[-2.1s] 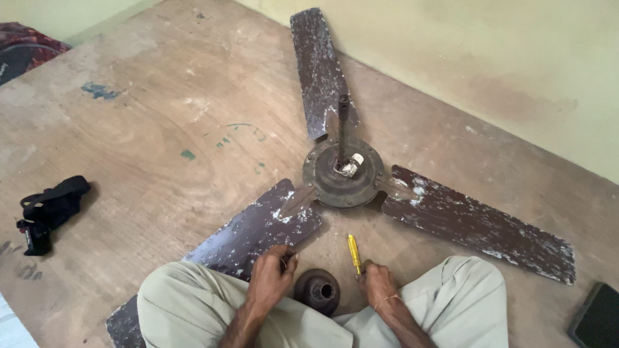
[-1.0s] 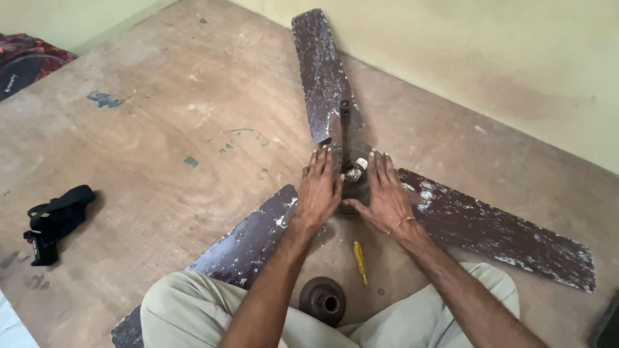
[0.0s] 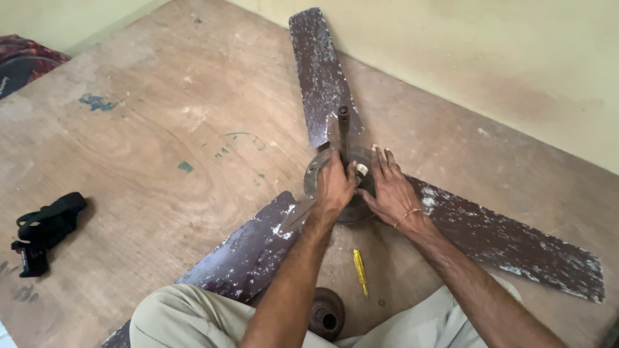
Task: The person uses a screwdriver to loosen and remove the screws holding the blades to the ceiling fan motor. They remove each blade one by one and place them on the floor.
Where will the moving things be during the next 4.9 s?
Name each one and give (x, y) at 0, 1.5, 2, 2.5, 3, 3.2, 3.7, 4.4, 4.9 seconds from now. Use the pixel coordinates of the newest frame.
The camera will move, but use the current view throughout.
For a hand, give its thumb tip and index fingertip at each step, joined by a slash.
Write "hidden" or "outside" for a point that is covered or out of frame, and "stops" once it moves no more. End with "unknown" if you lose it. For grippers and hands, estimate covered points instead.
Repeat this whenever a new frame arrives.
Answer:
yellow screwdriver: (360, 271) (360, 257) (395, 230) (408, 175) (401, 178) (398, 178) (392, 176) (389, 179) (384, 182)
left hand: (353, 163)/(339, 156) (353, 176)/(339, 149) (376, 213)/(384, 197) (387, 199)/(386, 192) (387, 200)/(384, 193) (382, 200)/(384, 192) (379, 205)/(384, 192) (382, 203)/(385, 191) (387, 210)/(381, 190)
right hand: (359, 193)/(377, 150) (354, 273)/(366, 268) (395, 239)/(399, 235) (408, 185)/(410, 182) (402, 189)/(404, 183) (397, 192)/(405, 185) (399, 194)/(403, 163) (405, 192)/(394, 172) (402, 195)/(391, 177)

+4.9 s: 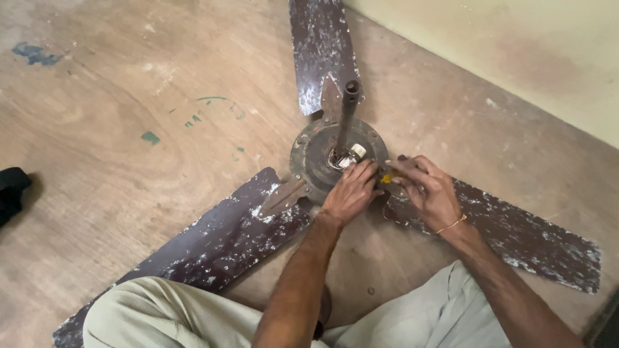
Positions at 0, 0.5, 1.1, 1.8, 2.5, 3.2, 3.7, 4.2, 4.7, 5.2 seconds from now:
yellow screwdriver: (387, 178) (386, 177) (390, 174) (392, 173) (392, 171) (428, 167) (420, 157) (407, 156) (399, 155) (399, 156)
left hand: (380, 195)/(374, 171) (380, 192)/(379, 172) (379, 189)/(380, 174) (379, 187)/(380, 176) (378, 185)/(380, 177) (384, 187)/(380, 170) (383, 175)/(382, 169) (380, 176)/(384, 171) (377, 179)/(383, 169) (375, 184)/(382, 171)
right hand: (400, 182)/(390, 162) (399, 184)/(384, 163) (397, 176)/(392, 157) (403, 175)/(393, 154) (406, 174)/(398, 153) (452, 154)/(453, 154) (440, 149)/(441, 147) (410, 151)/(421, 145) (408, 156)/(401, 137) (403, 158)/(400, 141)

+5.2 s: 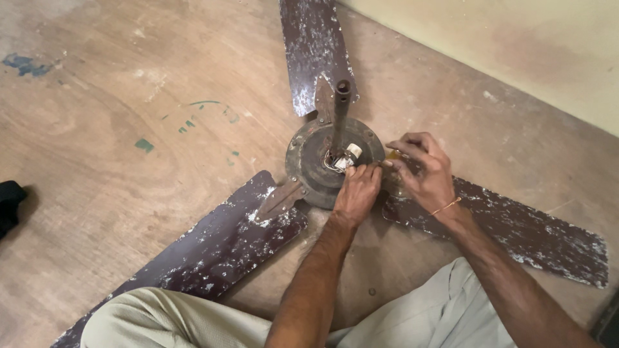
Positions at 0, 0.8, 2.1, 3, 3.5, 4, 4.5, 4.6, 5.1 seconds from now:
yellow screwdriver: (393, 156) (394, 158) hidden hidden hidden hidden hidden (506, 87) (440, 143)
brown fan blade with gold motif: (495, 221) (495, 221) (495, 221) (495, 221) (495, 221) (487, 223) (530, 137) (538, 119) (500, 163)
left hand: (370, 184)/(377, 170) (367, 189)/(376, 173) (368, 190)/(376, 178) (368, 177)/(365, 173) (361, 183)/(371, 181) (365, 184)/(360, 179) stops
right hand: (397, 158)/(393, 140) (399, 157)/(394, 139) (388, 175)/(386, 167) (392, 168)/(384, 158) (386, 191)/(382, 180) (420, 178)/(422, 168) (492, 108)/(494, 101) (493, 109)/(492, 101) (436, 153)/(435, 145)

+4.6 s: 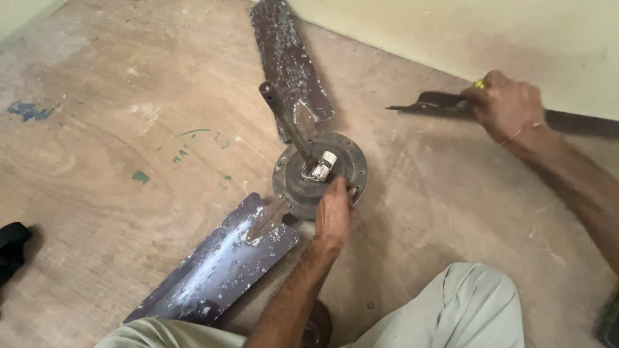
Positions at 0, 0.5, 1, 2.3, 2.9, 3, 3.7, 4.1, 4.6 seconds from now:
yellow screwdriver: (480, 85) (427, 143) hidden (379, 164) (375, 162) (374, 161) (381, 163) stops
brown fan blade with gold motif: (513, 114) (485, 159) stops
left hand: (347, 195)/(346, 189) (349, 188)/(345, 186) (357, 191)/(352, 188) (362, 210)/(350, 177) (354, 204)/(353, 173) (356, 206)/(352, 175) (351, 202)/(353, 173) (357, 206)/(352, 174) (352, 202)/(354, 172)
right hand: (469, 107)/(469, 99) (424, 154)/(422, 146) (369, 196)/(353, 182) (377, 180)/(370, 171) (379, 176)/(376, 173) (377, 176)/(377, 172) (366, 175)/(383, 174) (380, 179)/(369, 170) (371, 179)/(374, 170)

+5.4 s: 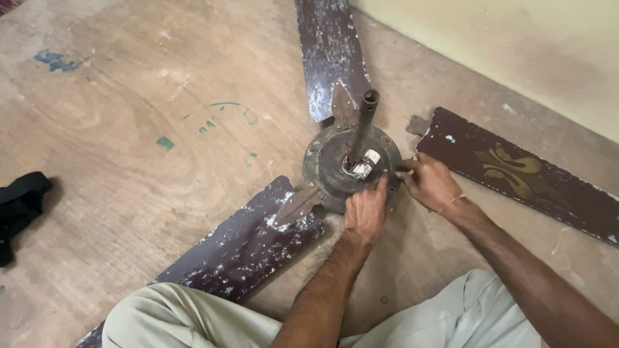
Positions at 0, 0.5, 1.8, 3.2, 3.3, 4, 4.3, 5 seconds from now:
yellow screwdriver: (414, 159) (417, 182) (418, 157) (410, 162) (407, 164) (407, 164) (408, 162) (410, 160)
left hand: (376, 198)/(383, 170) (391, 194)/(386, 175) (397, 195)/(387, 170) (386, 193)/(386, 170) (384, 192)/(386, 170) stops
right hand: (403, 177)/(402, 165) (429, 173)/(421, 171) (404, 163)/(429, 130) (405, 158)/(410, 135) (407, 161)/(412, 139) (402, 165)/(408, 141) (407, 164)/(408, 139) (402, 166)/(403, 140)

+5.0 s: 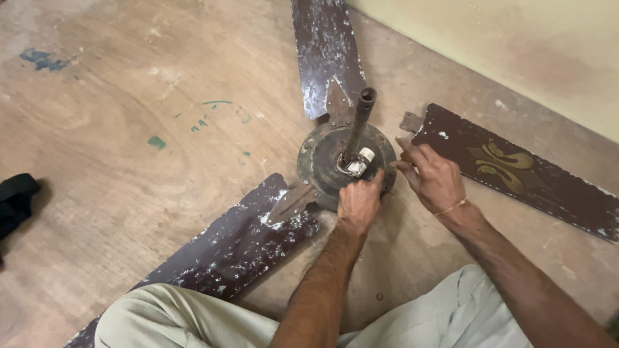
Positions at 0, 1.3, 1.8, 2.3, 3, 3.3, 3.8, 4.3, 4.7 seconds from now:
left hand: (376, 190)/(381, 169) (386, 196)/(382, 169) (374, 192)/(381, 171) (379, 194)/(381, 172) (381, 187)/(379, 171) (368, 172)/(371, 175) (362, 172)/(373, 166) (370, 170)/(373, 165) (375, 196)/(380, 174)
right hand: (397, 166)/(398, 139) (398, 161)/(403, 132) (397, 165)/(399, 136) (396, 161)/(401, 133) (411, 156)/(399, 140) (399, 182)/(388, 171) (375, 193)/(372, 177) (390, 175)/(389, 166) (399, 181)/(393, 170)

